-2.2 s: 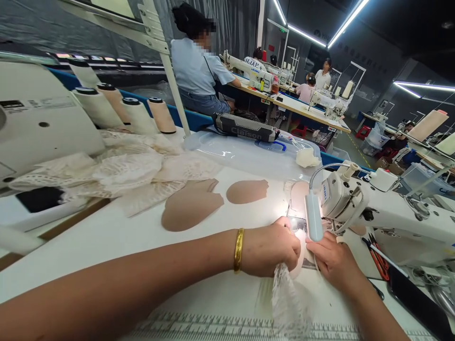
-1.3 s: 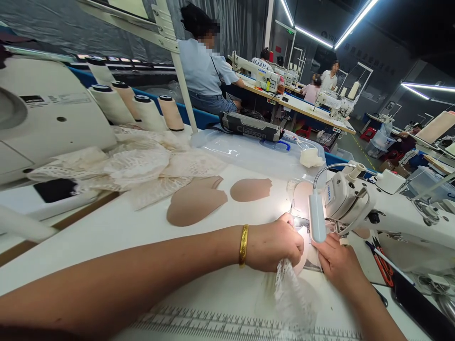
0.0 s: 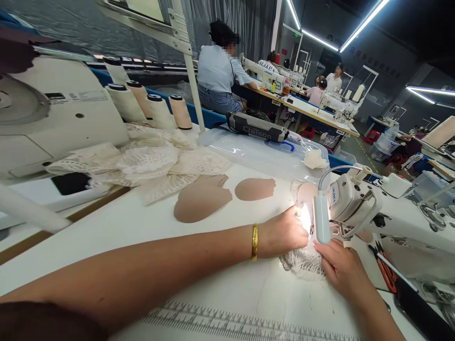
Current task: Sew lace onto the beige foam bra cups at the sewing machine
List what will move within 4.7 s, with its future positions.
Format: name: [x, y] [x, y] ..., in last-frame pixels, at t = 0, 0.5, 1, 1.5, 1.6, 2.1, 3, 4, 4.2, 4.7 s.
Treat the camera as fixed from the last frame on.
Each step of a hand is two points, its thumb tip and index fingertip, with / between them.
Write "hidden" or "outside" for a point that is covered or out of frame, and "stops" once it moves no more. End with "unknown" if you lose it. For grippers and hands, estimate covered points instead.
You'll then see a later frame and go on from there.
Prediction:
beige foam bra cup with lace: [306, 256] [309, 251] [309, 249] [306, 251] [306, 250] [308, 249] [311, 247] [313, 250] [312, 250] [299, 273]
black thread snips: [387, 307] [387, 307] [387, 307] [387, 307] [387, 307] [387, 307] hidden hidden [361, 280] [333, 277]
right hand: [328, 255]/[314, 253] [330, 242]/[322, 235] [330, 249]/[318, 235] [324, 257]/[313, 261] [325, 256]/[313, 260] [326, 254]/[312, 254] [330, 244]/[327, 234] [333, 247]/[328, 242] [350, 277]/[351, 264] [338, 282]/[334, 270]

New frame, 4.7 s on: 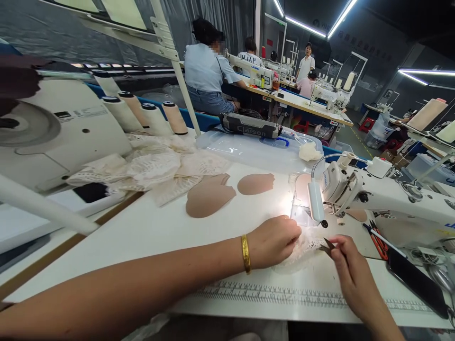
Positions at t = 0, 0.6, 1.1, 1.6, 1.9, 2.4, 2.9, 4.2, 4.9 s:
black thread snips: [328, 248] [312, 244] [316, 241] [315, 241] [314, 241] [314, 242] [315, 241] [319, 241] [329, 241]
left hand: [292, 240]/[286, 247] [293, 234]/[285, 242] [297, 230]/[294, 236] [296, 231]/[296, 236] [296, 234]/[298, 239] [297, 229]/[295, 235] [298, 231]/[296, 237] [301, 239]/[300, 247] [299, 233]/[293, 237]
right hand: [333, 252]/[330, 244] [306, 245]/[311, 253] [310, 242]/[311, 236] [309, 242]/[308, 238] [310, 241]/[310, 236] [309, 243]/[308, 239] [310, 242]/[309, 236] [305, 239]/[305, 244] [320, 236]/[320, 242]

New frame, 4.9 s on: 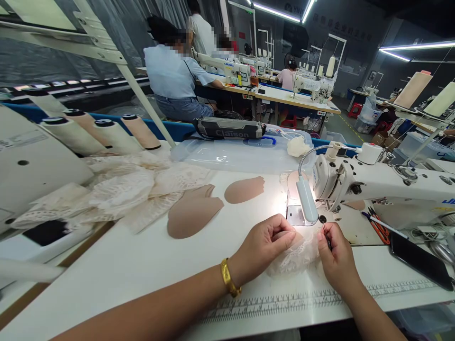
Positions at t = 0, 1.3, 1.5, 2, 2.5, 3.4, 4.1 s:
beige foam bra cup with lace: [299, 252] [289, 235] [303, 253] [292, 233] [304, 257] [286, 247] [277, 266]
black thread snips: [328, 239] [321, 249] [327, 240] [327, 244] [325, 248] [345, 248] [345, 248]
left hand: [295, 235]/[290, 240] [293, 266]/[290, 280] [291, 249]/[297, 261] [293, 260]/[293, 276] [291, 250]/[293, 265] [282, 230]/[288, 219] [281, 261]/[267, 269]
right hand: [318, 234]/[320, 239] [311, 246]/[320, 253] [318, 239]/[323, 243] [311, 246]/[316, 243] [313, 246]/[316, 249] [307, 243]/[303, 233] [292, 262]/[296, 237]

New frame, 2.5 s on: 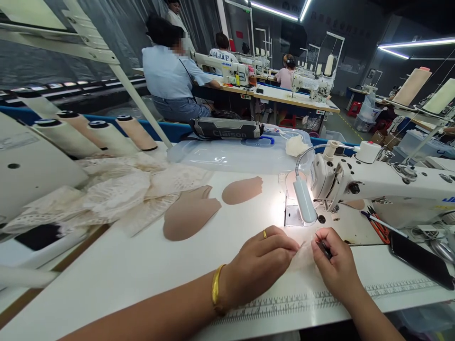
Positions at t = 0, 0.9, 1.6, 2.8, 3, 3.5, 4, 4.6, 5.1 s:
beige foam bra cup with lace: [302, 259] [283, 248] [274, 268] [299, 244] [304, 228] [304, 229] [305, 226] [308, 229] [308, 229]
black thread snips: [323, 249] [344, 249] [344, 249] hidden hidden hidden hidden hidden hidden
left hand: [288, 251]/[291, 267] [279, 232]/[286, 220] [278, 263]/[264, 272] [278, 246]/[281, 252] [282, 229]/[293, 228] [282, 227]/[291, 234] [295, 223]/[297, 230] [298, 225]/[303, 229] [298, 224]/[300, 232]
right hand: [312, 246]/[315, 249] [305, 244]/[301, 234] [290, 264]/[294, 238] [315, 231]/[302, 232] [327, 222]/[312, 215] [323, 227]/[306, 223] [326, 226]/[308, 217] [327, 220]/[317, 216] [326, 218]/[320, 215]

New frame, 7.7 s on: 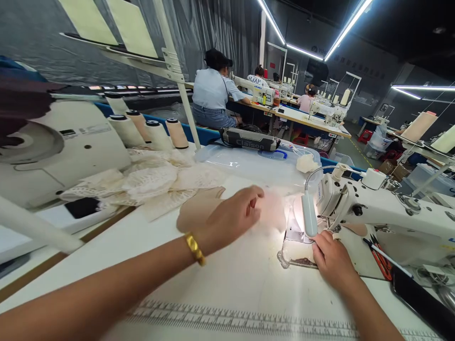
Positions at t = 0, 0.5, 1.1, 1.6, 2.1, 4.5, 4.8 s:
beige foam bra cup with lace: [272, 213] [273, 216] [274, 219] [255, 252] [245, 308] hidden hidden
black thread snips: hidden hidden hidden [343, 267] [343, 267] [343, 267] [332, 273]
right hand: [316, 244]/[311, 244] [317, 244]/[311, 244] [318, 244]/[311, 242] [302, 268]/[299, 258] [279, 297]/[284, 298] [243, 332]/[246, 319] [322, 260]/[318, 256]

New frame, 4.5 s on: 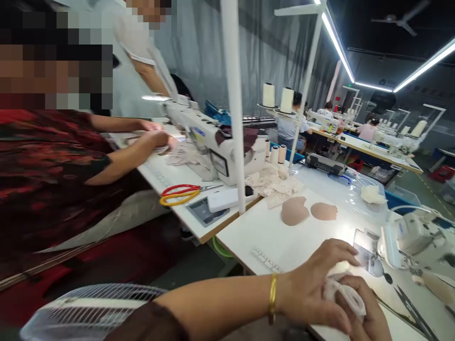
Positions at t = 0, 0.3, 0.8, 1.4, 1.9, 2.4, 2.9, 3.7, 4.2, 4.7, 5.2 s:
black thread snips: [405, 313] [394, 308] [377, 302] [400, 310] outside stops
long cream lace strip: [345, 296] [314, 280] [319, 294] [286, 240] [276, 221] stops
short cream lace piece: hidden hidden hidden [348, 277] [347, 284] [352, 286] [337, 284] [341, 294] [342, 295] [342, 284] [342, 276]
left hand: [350, 318]/[357, 273] [332, 273]/[321, 293] [354, 290]/[358, 276] [312, 219]/[316, 208] [349, 270]/[341, 274] [356, 267]/[341, 264] [344, 249]/[333, 255] [312, 212]/[313, 215] [349, 268]/[347, 263] [343, 325]/[352, 299] [336, 267]/[332, 263]
right hand: [341, 297]/[336, 292] [396, 283]/[388, 280] [378, 303]/[375, 298] [410, 317]/[409, 308] [357, 277]/[355, 276] [358, 277]/[357, 272] [363, 276]/[360, 281] [356, 265]/[353, 275] [356, 271]/[351, 278] unknown

